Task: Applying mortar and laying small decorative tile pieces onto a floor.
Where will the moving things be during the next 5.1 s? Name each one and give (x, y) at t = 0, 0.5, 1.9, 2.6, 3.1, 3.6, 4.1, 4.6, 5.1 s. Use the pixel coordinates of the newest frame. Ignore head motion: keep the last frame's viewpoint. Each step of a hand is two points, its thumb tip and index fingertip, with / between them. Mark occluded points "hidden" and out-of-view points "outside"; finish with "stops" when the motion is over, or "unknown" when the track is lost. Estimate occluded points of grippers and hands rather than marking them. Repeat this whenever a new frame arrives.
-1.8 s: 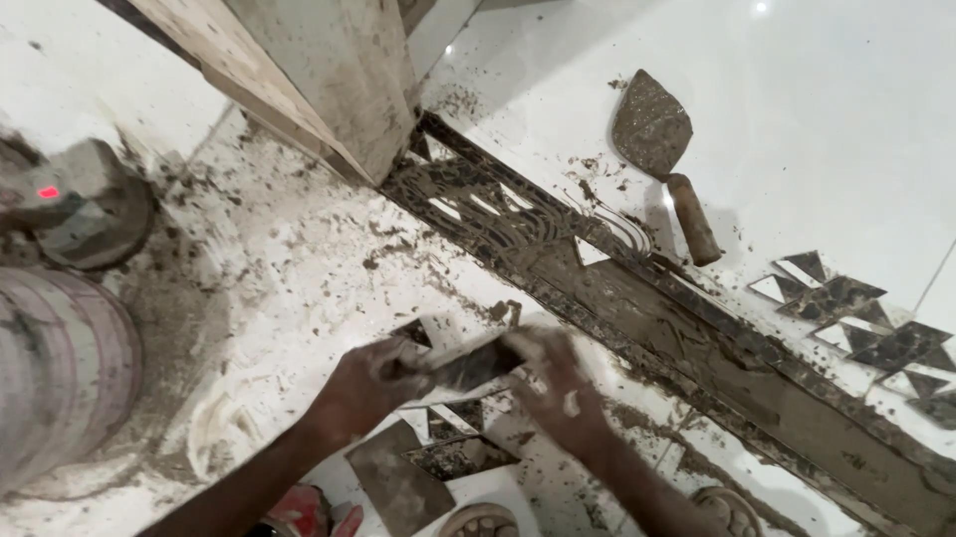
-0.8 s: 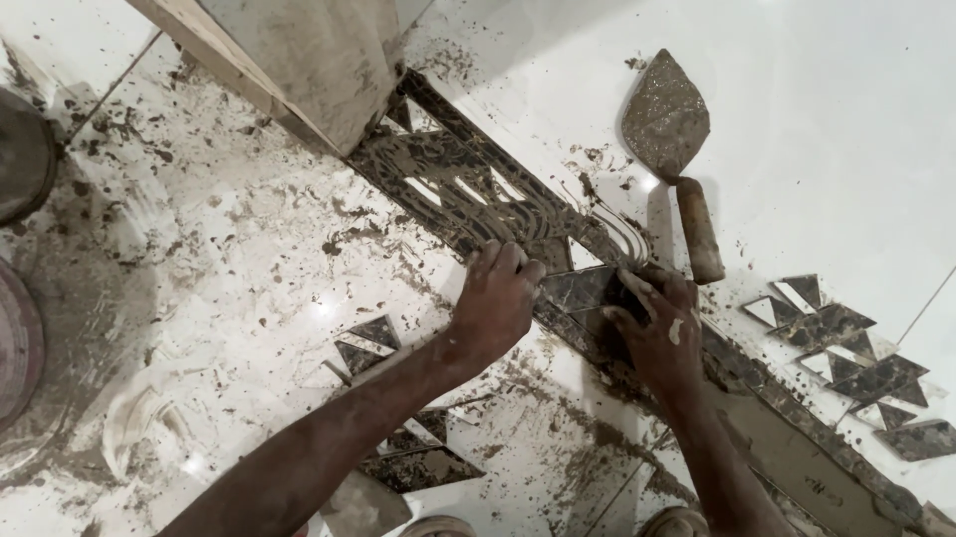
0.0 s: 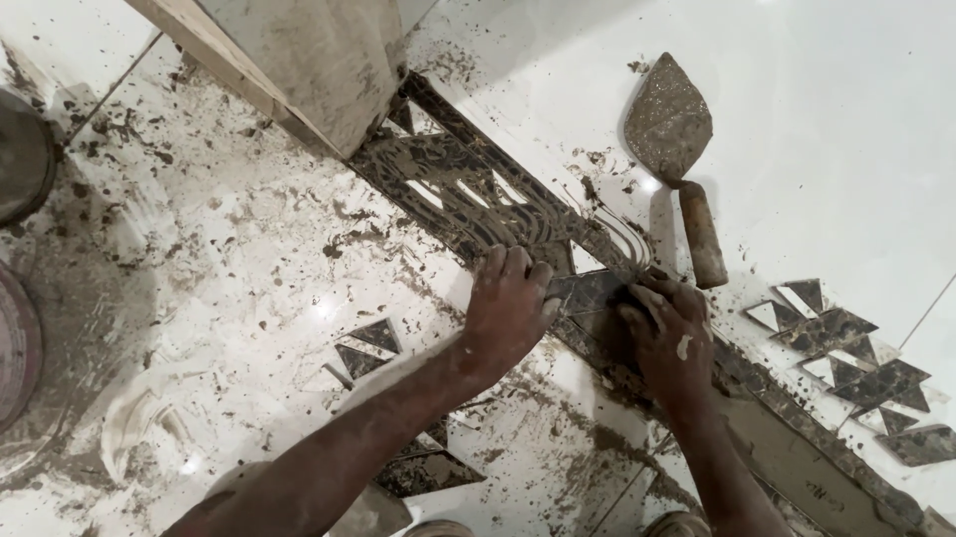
dark marbled parallelogram tile: (593, 291) (597, 284) (347, 303) (277, 358) (283, 364) stops
wooden-handled mortar trowel: (675, 154) (675, 154) (651, 367) (622, 311) (480, 311) (211, 310) hidden hidden hidden
pink mortar bucket: (15, 346) (15, 346) (15, 346) (15, 346) outside (57, 362) (72, 357) (115, 336) (101, 307)
left hand: (559, 303)/(533, 277) (577, 321)/(560, 265) (342, 353)/(307, 328) (254, 413)/(200, 372) outside outside outside outside outside
right hand: (626, 305)/(637, 286) (656, 334)/(669, 311) (700, 435)/(723, 406) (679, 378)/(692, 329) unknown

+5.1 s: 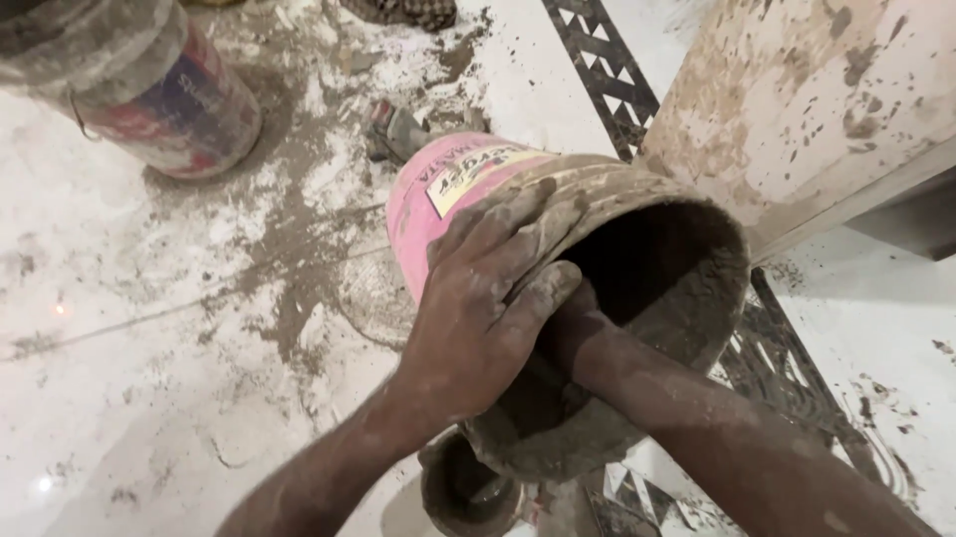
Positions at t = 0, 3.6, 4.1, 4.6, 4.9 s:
pink mortar bucket: (575, 291) (410, 261) (343, 249) (511, 346) (528, 359)
right hand: (495, 315)/(484, 287) outside unknown

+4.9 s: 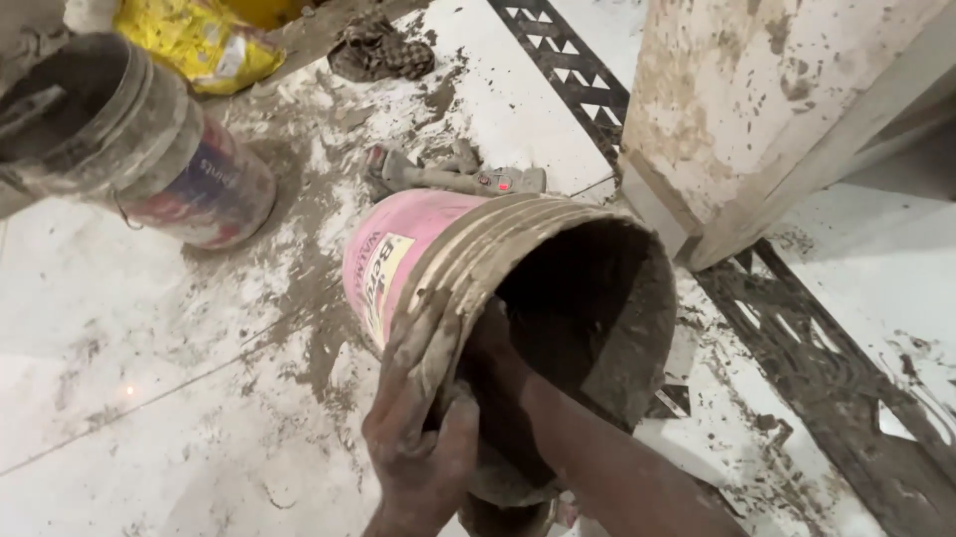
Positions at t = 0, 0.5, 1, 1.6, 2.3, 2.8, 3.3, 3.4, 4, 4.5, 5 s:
wooden-handled mortar trowel: hidden hidden hidden hidden (464, 314) (906, 362) (944, 517) (950, 530) (922, 528) outside (862, 518)
pink mortar bucket: (511, 328) (502, 305) (491, 282) (494, 276) (488, 254) (426, 250) (543, 276) stops
left hand: (455, 389)/(447, 328) (402, 328)/(396, 263) (382, 273)/(375, 217) (421, 284)/(415, 235) (390, 229)/(378, 188) (541, 251)/(545, 221) (531, 338)/(536, 323) (514, 329)/(519, 313) (541, 410)/(544, 396) (635, 458)/(647, 426) (674, 469)/(696, 437)
right hand: (450, 310)/(446, 300) (427, 302)/(429, 287) (501, 314)/(481, 302) (455, 293)/(452, 290) (524, 328)/(521, 324) outside/(930, 442) outside outside outside outside outside

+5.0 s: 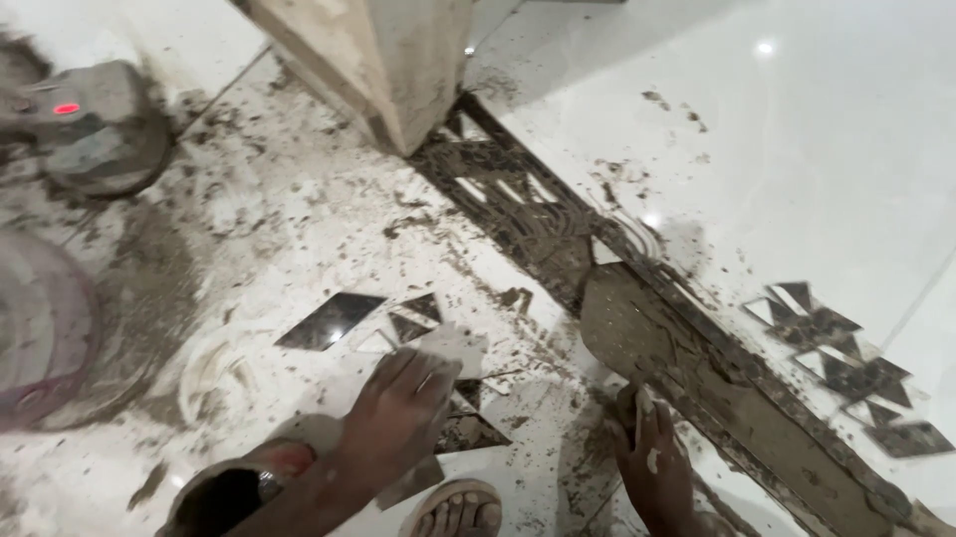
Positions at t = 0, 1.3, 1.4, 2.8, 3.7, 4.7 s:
dark marbled parallelogram tile: (330, 321) (345, 328) (342, 326) (454, 313) (610, 300) (604, 299)
wooden-handled mortar trowel: (621, 351) (598, 422) (596, 426) (615, 426) (600, 424) (600, 424)
left hand: (444, 406)/(454, 366) (348, 361)/(322, 318) (348, 360)/(321, 314) (466, 351)/(446, 327) (570, 309)/(565, 274) (558, 303)/(559, 283)

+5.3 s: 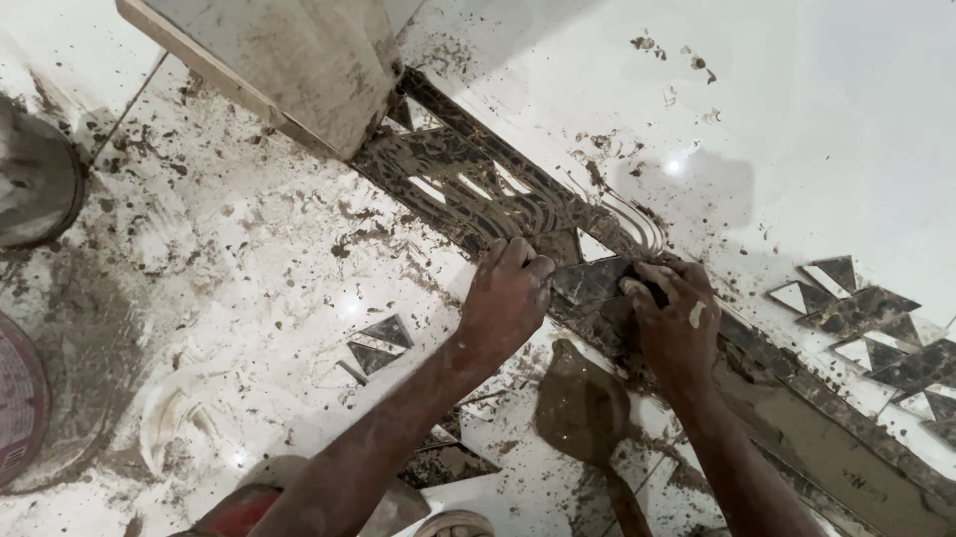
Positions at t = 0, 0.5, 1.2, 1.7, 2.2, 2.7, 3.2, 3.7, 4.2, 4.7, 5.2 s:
left hand: (543, 292)/(541, 269) (530, 302)/(528, 302) (560, 294)/(551, 264) (549, 292)/(548, 267) (547, 296)/(549, 270) (567, 248)/(593, 225) (575, 243)/(602, 222) (569, 244)/(613, 225) (585, 233)/(609, 217) (572, 220)/(588, 202) (575, 235)/(589, 224)
right hand: (634, 289)/(642, 269) (632, 284)/(646, 270) (613, 294)/(645, 269) (609, 301)/(637, 277) (624, 311)/(628, 277) (624, 304)/(632, 270) (630, 304)/(633, 267) (627, 305)/(633, 273) (624, 304)/(633, 270) (607, 282)/(635, 248) (591, 256)/(622, 232)

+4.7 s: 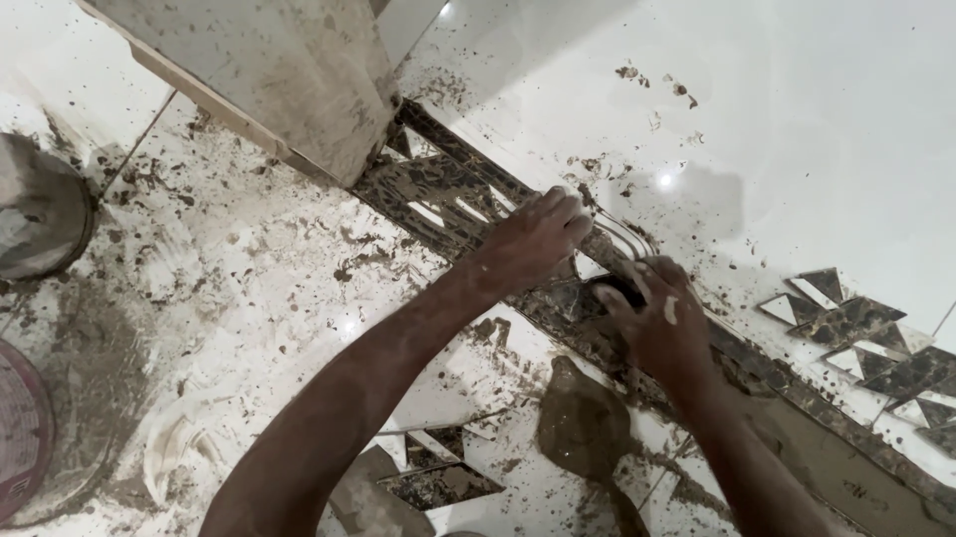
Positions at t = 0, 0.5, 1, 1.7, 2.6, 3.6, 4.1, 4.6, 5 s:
left hand: (563, 237)/(578, 219) (567, 251)/(580, 241) (555, 277)/(581, 264) (560, 269)/(573, 259) (560, 266)/(571, 260) (550, 293)/(551, 286) (533, 300)/(545, 277) (539, 294)/(551, 273) (440, 294)/(440, 263)
right hand: (599, 297)/(626, 264) (583, 272)/(612, 248) (622, 319)/(631, 294) (628, 329)/(624, 298) (628, 329)/(622, 297) (623, 320)/(625, 299) (619, 321)/(614, 289) (617, 311)/(622, 293) (614, 325)/(621, 295)

